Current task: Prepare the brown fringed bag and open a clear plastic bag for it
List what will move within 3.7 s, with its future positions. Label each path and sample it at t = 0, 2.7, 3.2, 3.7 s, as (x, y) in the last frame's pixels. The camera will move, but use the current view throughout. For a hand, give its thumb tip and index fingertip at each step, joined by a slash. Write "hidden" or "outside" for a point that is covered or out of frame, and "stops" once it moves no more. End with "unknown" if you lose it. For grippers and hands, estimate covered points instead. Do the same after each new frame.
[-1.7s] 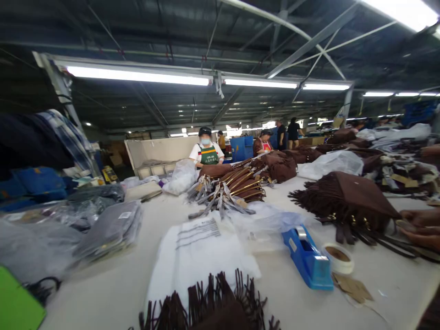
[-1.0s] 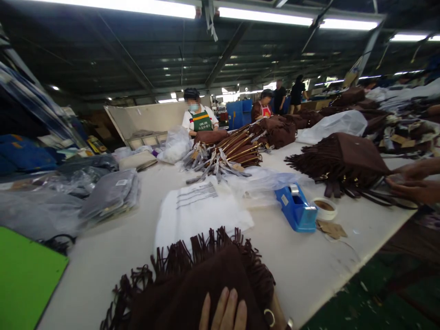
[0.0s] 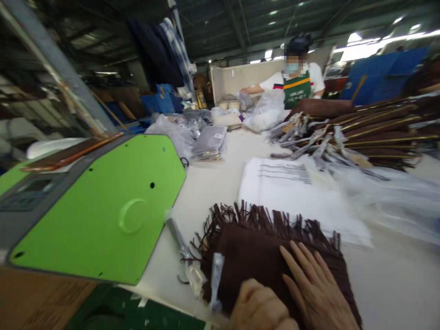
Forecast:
left hand: (269, 307)/(275, 303) (172, 305)/(181, 318) (186, 290)/(191, 312) (181, 321)/(181, 311)

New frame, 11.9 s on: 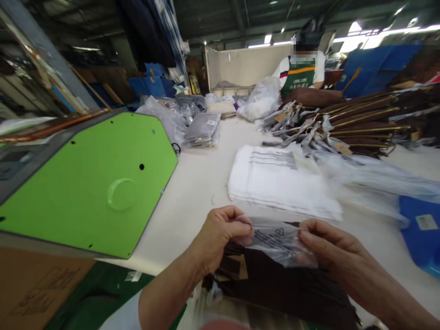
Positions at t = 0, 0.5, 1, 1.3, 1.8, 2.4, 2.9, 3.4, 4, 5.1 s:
small clear plastic sleeve: (275, 243) (274, 248) (279, 249) (268, 244) (266, 240) stops
large clear printed plastic bag: (278, 182) (278, 182) (278, 182) (278, 182) (278, 182) (278, 182) (278, 182) (278, 182) (274, 175) (276, 171)
left hand: (254, 231)/(250, 226) (236, 237)/(238, 241) (248, 257)/(264, 239) (217, 239)/(225, 231) (189, 282)/(196, 286) (194, 268)/(193, 273) (243, 248)/(245, 249) (234, 191)/(238, 194) (248, 185)/(247, 185) (254, 178)/(251, 179)
right hand: (305, 233)/(303, 242) (288, 234)/(290, 231) (297, 235)/(293, 225) (266, 259)/(257, 236) (269, 261)/(258, 238) (268, 260)/(258, 237) (288, 260)/(287, 253) (291, 219)/(285, 203) (279, 186)/(281, 190) (278, 184)/(278, 189)

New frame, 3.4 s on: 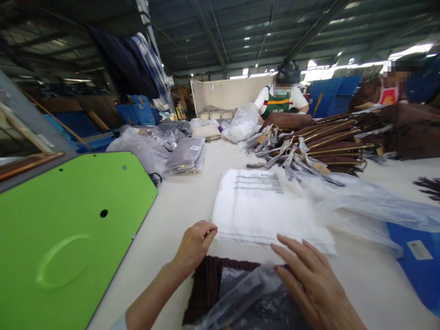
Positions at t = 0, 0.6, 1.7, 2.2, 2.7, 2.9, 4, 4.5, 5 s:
large clear printed plastic bag: (265, 209) (258, 204) (259, 202) (259, 191) (261, 204) (257, 203) (254, 209) (253, 208) (256, 214)
left hand: (215, 231)/(219, 234) (232, 217)/(231, 217) (238, 210)/(234, 211) (308, 212)/(301, 221) (258, 220)/(243, 224) (241, 218)/(235, 223) (195, 220)/(199, 220) (199, 230)/(196, 227) (209, 240)/(206, 237)
right hand: (277, 270)/(269, 247) (265, 216)/(267, 220) (263, 215)/(264, 221) (264, 225)/(273, 224) (265, 227)/(277, 225) (264, 222)/(277, 226) (309, 238)/(302, 241) (310, 236)/(312, 235) (310, 251)/(315, 262)

